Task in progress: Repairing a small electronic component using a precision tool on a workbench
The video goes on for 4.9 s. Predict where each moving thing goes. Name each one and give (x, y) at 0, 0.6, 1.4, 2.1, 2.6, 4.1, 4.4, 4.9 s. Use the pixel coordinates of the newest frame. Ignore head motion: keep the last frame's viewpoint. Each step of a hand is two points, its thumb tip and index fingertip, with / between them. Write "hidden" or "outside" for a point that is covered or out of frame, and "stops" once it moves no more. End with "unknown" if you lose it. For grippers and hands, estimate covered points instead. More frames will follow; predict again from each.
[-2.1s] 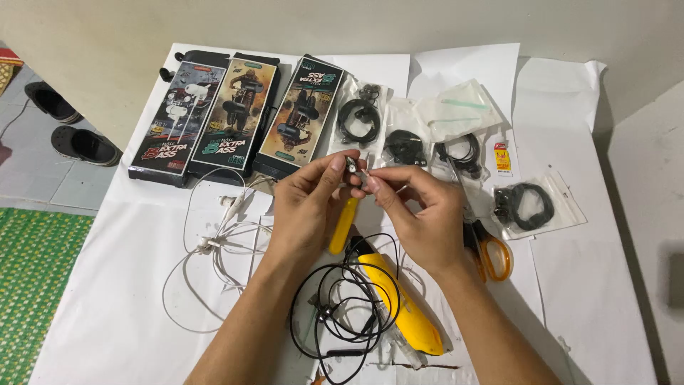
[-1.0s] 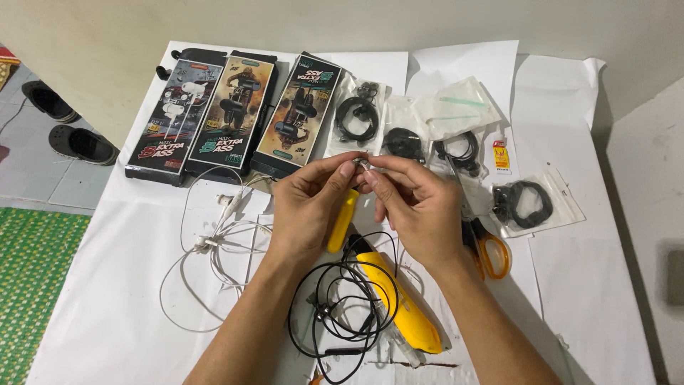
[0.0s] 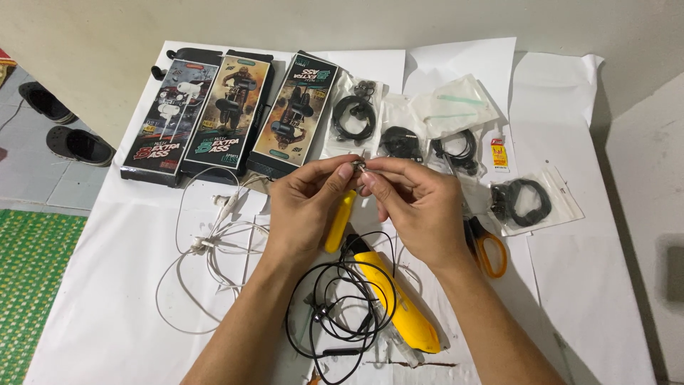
left hand: (351, 168)/(355, 157) (349, 166)/(353, 156) (343, 164)/(349, 156) (332, 157)/(346, 154) (349, 164)/(355, 152) (362, 172)/(356, 152) stops

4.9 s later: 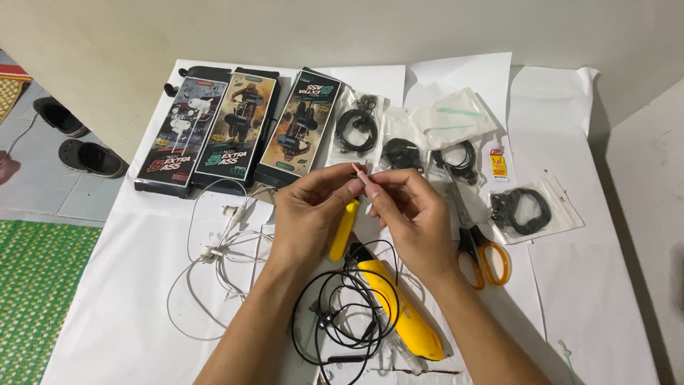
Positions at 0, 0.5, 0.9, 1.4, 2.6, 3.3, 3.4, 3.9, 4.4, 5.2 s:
slim pink precision tool: (363, 176) (366, 175) (367, 177) (380, 188) (376, 171) (372, 171) stops
left hand: (366, 183)/(355, 161) (360, 181)/(349, 163) (369, 185)/(354, 163) (365, 186)/(355, 163) (351, 177)/(357, 162) (350, 177)/(360, 167) (349, 176)/(359, 165) (359, 186)/(355, 161) (360, 184)/(355, 164) (365, 188)/(358, 168)
right hand: (371, 188)/(372, 180) (375, 184)/(362, 188) (376, 184)/(365, 189) (387, 178)/(370, 183) (388, 181)/(378, 176) (385, 180)/(376, 173) (379, 185)/(368, 179) stops

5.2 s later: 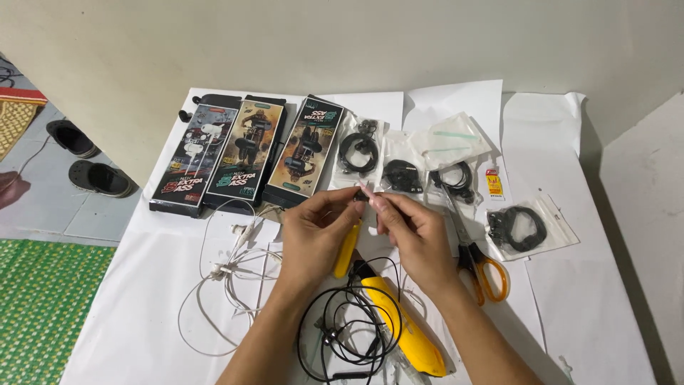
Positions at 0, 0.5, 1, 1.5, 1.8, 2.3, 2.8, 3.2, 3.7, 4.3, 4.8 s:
left hand: (366, 208)/(359, 189) (365, 204)/(359, 186) (352, 197)/(357, 180) (354, 201)/(356, 182) (365, 208)/(354, 181) (367, 212)/(356, 185) (368, 211)/(356, 184) (368, 212)/(355, 185) (374, 212)/(362, 186) (356, 196)/(354, 182) (360, 202)/(353, 186)
right hand: (378, 202)/(367, 198) (377, 203)/(366, 198) (383, 201)/(371, 196) (384, 199)/(372, 194) (381, 200)/(369, 200) (379, 202)/(367, 206) (376, 203)/(365, 206) (377, 203)/(364, 205) (379, 198)/(369, 223) (376, 197)/(364, 212) (366, 203)/(356, 218)

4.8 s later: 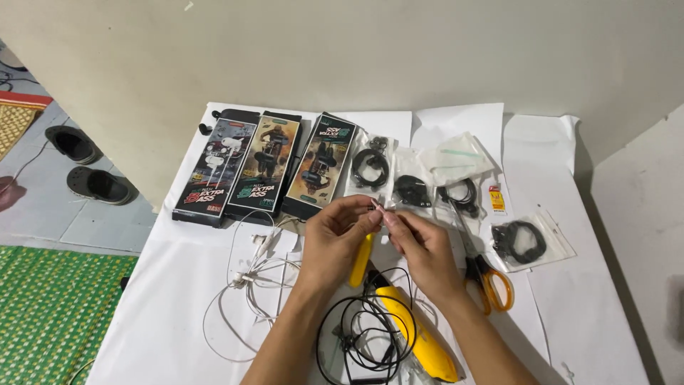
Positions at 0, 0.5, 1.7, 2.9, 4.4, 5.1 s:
right hand: (388, 215)/(378, 229) (392, 214)/(383, 226) (395, 216)/(382, 213) (401, 213)/(385, 213) (398, 217)/(384, 211) (397, 219)/(383, 210)

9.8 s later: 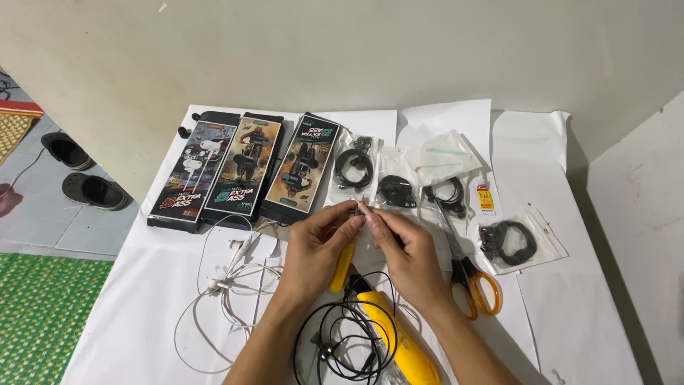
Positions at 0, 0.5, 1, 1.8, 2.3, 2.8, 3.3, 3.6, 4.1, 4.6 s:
right hand: (369, 214)/(355, 206) (370, 214)/(355, 206) (370, 216)/(356, 217) (373, 209)/(378, 248) (373, 205)/(373, 243) (370, 213)/(376, 251) stops

